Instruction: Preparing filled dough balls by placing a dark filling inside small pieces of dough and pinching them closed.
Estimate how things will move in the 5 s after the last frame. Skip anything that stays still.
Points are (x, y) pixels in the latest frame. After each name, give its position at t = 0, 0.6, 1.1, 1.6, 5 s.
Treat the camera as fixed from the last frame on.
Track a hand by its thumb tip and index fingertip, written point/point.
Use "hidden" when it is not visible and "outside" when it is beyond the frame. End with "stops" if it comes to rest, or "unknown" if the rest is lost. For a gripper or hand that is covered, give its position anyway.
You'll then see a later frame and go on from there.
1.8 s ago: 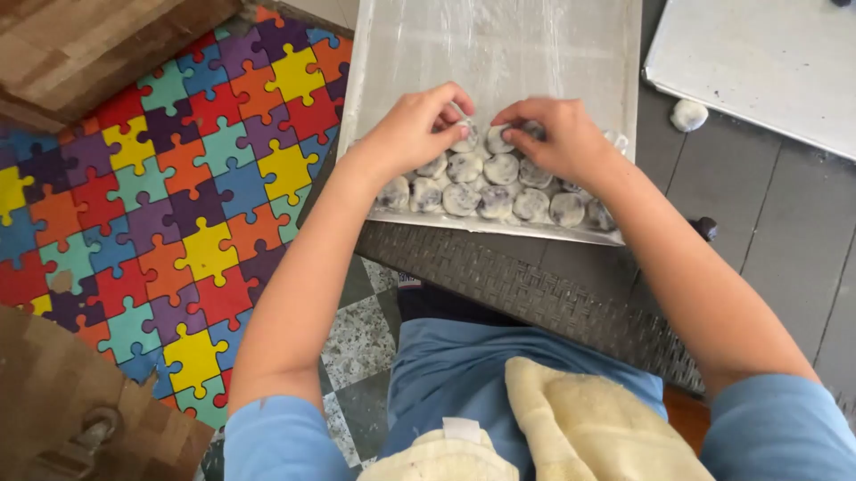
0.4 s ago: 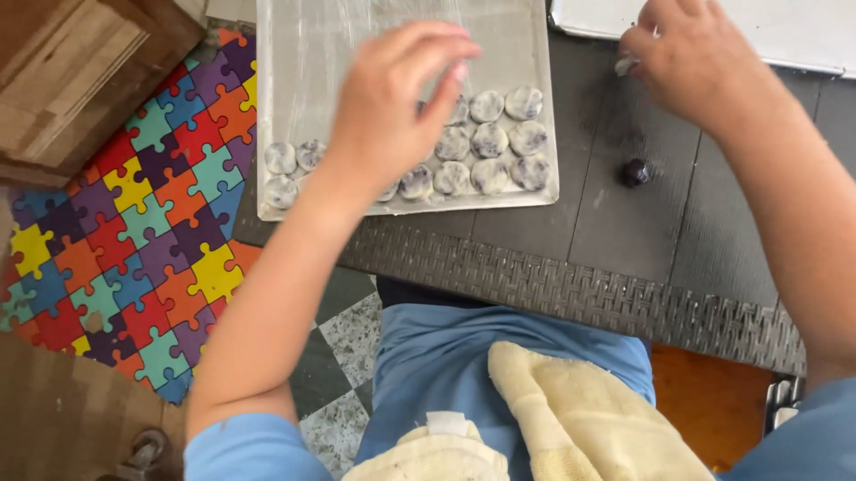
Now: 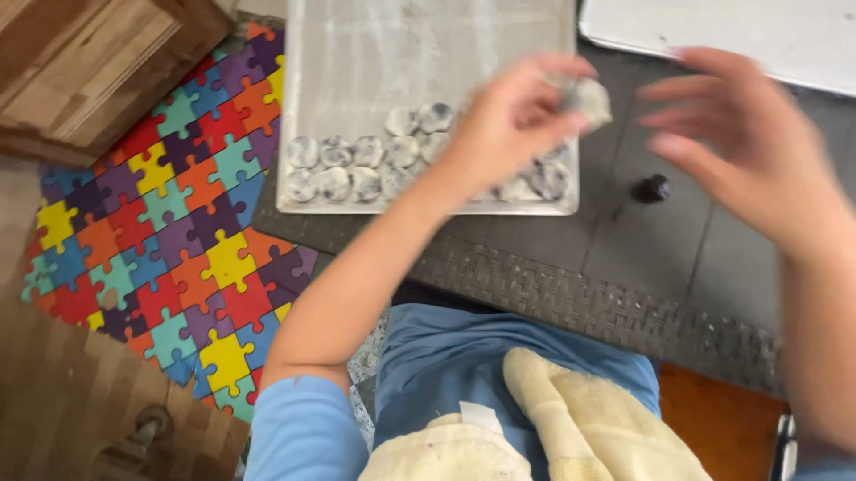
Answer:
flattened filled dough ball: (586, 103) (368, 120) (366, 124) stops
left hand: (574, 114)/(578, 90) (365, 116)/(370, 108) (406, 172)/(374, 115) (461, 182)/(447, 115) (531, 204)/(539, 148)

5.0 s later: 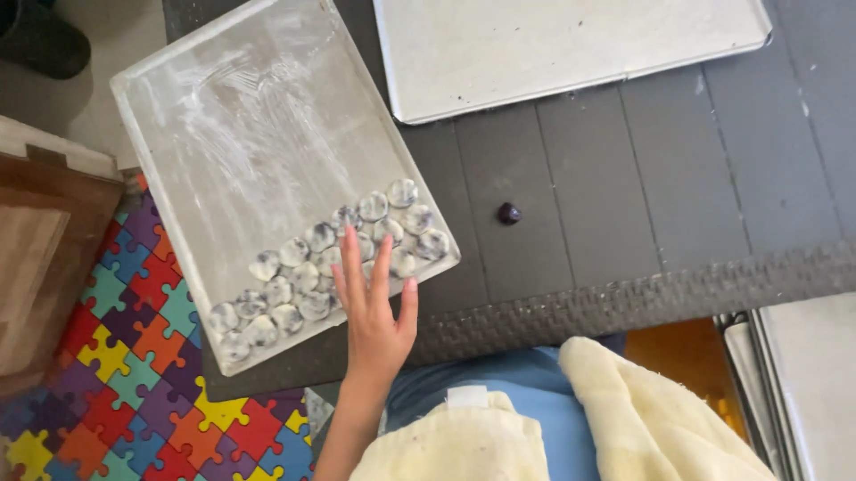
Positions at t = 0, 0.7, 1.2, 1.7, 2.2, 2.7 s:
left hand: (413, 280)/(394, 240) (448, 300)/(444, 270) (445, 297)/(437, 267) (435, 297)/(421, 273) (426, 299)/(412, 278) (424, 311)/(413, 285)
right hand: (784, 438)/(772, 414) (834, 396)/(837, 388) outside unknown

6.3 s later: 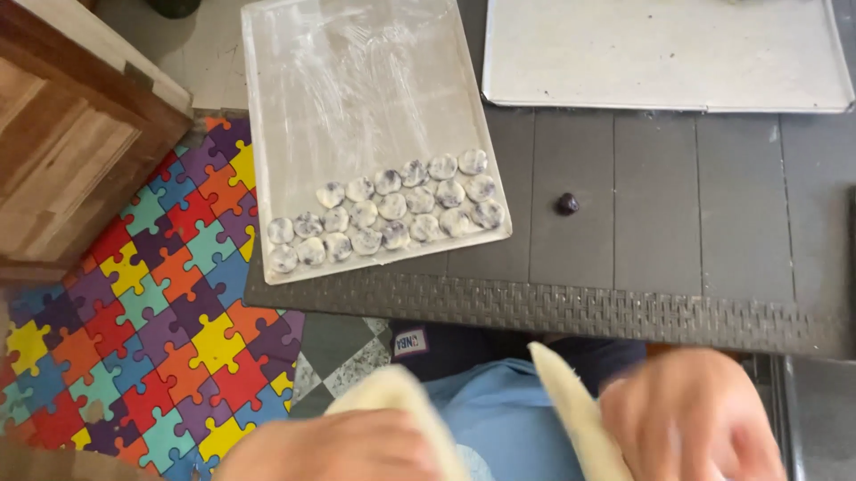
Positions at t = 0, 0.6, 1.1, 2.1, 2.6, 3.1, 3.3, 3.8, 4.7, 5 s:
left hand: outside (460, 273)/(467, 254) (467, 277)/(477, 256) (476, 276)/(489, 261) (474, 276)/(489, 262) (476, 272)/(490, 256) (472, 272)/(485, 257) (479, 274)/(493, 261) (511, 262)/(523, 245) (620, 225)/(646, 207)
right hand: outside/(720, 451) outside/(847, 413) outside unknown

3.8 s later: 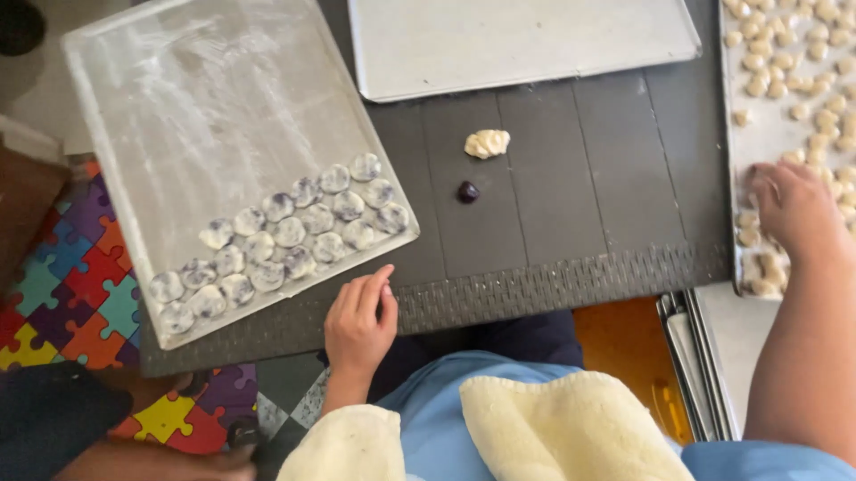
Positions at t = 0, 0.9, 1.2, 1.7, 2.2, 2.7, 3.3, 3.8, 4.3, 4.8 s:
small pale dough piece: hidden hidden hidden hidden hidden hidden hidden (473, 213) (456, 226) (442, 237)
left hand: (381, 287)/(392, 271) (406, 270)/(414, 249) (497, 212)/(515, 190) (537, 184)/(543, 153) (528, 189)/(545, 167) (544, 188)/(546, 176) (535, 161)/(534, 143) (474, 223)/(483, 196) (480, 245)/(496, 230) (505, 230)/(512, 210)

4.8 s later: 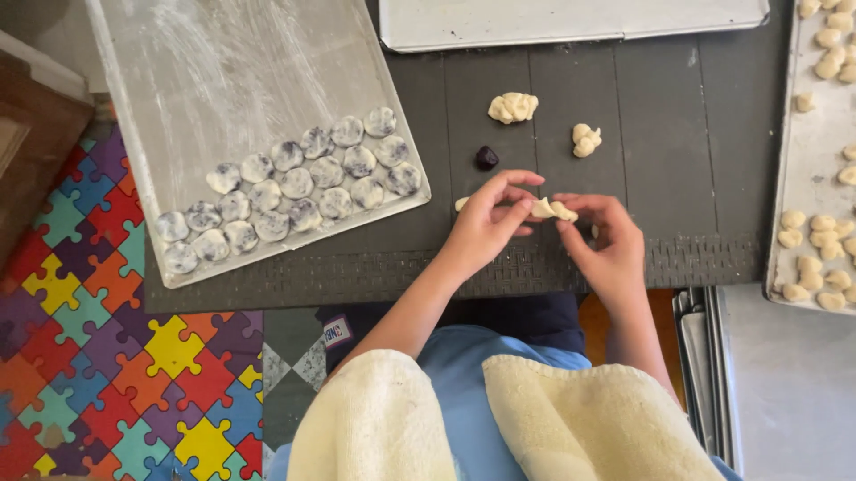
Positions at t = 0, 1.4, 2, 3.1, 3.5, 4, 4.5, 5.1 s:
clump of pale dough pieces: (512, 107) (512, 107) (512, 107) (512, 107) (510, 111) (506, 109) (502, 110) (492, 120)
small pale dough piece: (540, 208) (511, 207) stops
small pale dough piece: hidden hidden (598, 166) (538, 163) stops
small pale dough piece: hidden (661, 174) (639, 177) (609, 170) (599, 168) stops
small pale dough piece: hidden hidden hidden hidden hidden (544, 104) (588, 94) (588, 94)
left hand: (531, 204)/(541, 184) (582, 139)/(584, 137) (602, 151)/(608, 151) (570, 81)/(580, 82) (506, 126)/(516, 101) (475, 110)/(489, 95) (472, 101)/(475, 95) (471, 124)/(479, 110)
right hand: (557, 222)/(566, 205) (692, 166)/(673, 167) (635, 180)/(641, 172) outside/(840, 212) (657, 155)/(653, 126) (551, 113)/(543, 88) (588, 104)/(601, 64) (506, 138)/(505, 113)

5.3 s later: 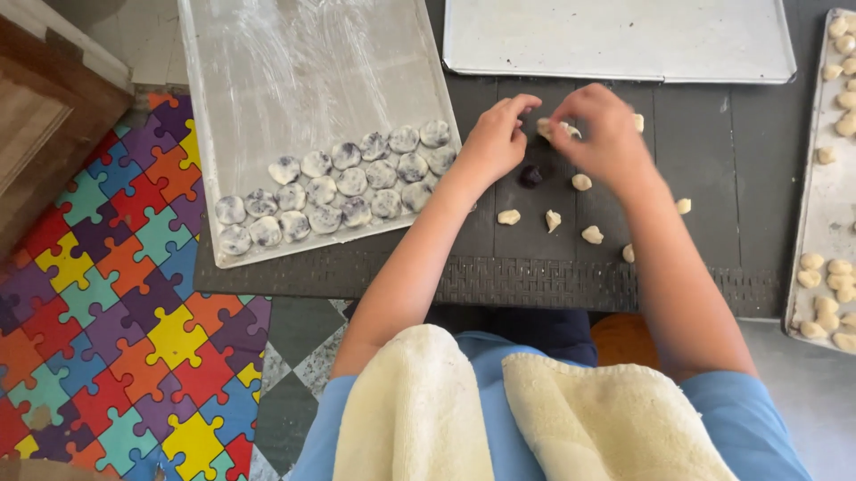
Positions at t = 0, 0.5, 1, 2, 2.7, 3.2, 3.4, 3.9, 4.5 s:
dark purple filling ball: (530, 175) (530, 175) (530, 175) (530, 175) (530, 175) (530, 175) (530, 175) (530, 175) (601, 97)
clump of pale dough pieces: (555, 130) (570, 140) (570, 140) (570, 140) (566, 134) hidden hidden hidden hidden
small pale dough piece: hidden (576, 93) (571, 115) (500, 115) (498, 149) (497, 165) stops
small pale dough piece: hidden (602, 96) (618, 110) (784, 125) hidden hidden hidden hidden hidden
small pale dough piece: hidden hidden hidden hidden hidden (615, 115) (569, 136) (538, 104) (532, 115)
left hand: (517, 133)/(542, 108) (580, 101)/(581, 100) (571, 142)/(594, 94) (503, 72)/(536, 87) (545, 137)/(561, 128) (535, 89)/(526, 77) (566, 119)/(569, 90) (535, 106)/(535, 95) (521, 121)/(532, 100)
right hand: (558, 127)/(559, 123) (614, 90)/(596, 82) (626, 102)/(613, 98) (827, 111)/(757, 141) (595, 133)/(595, 127) (626, 110)/(625, 98) (575, 128)/(576, 111) (594, 152)/(594, 124) (605, 108)/(611, 87)

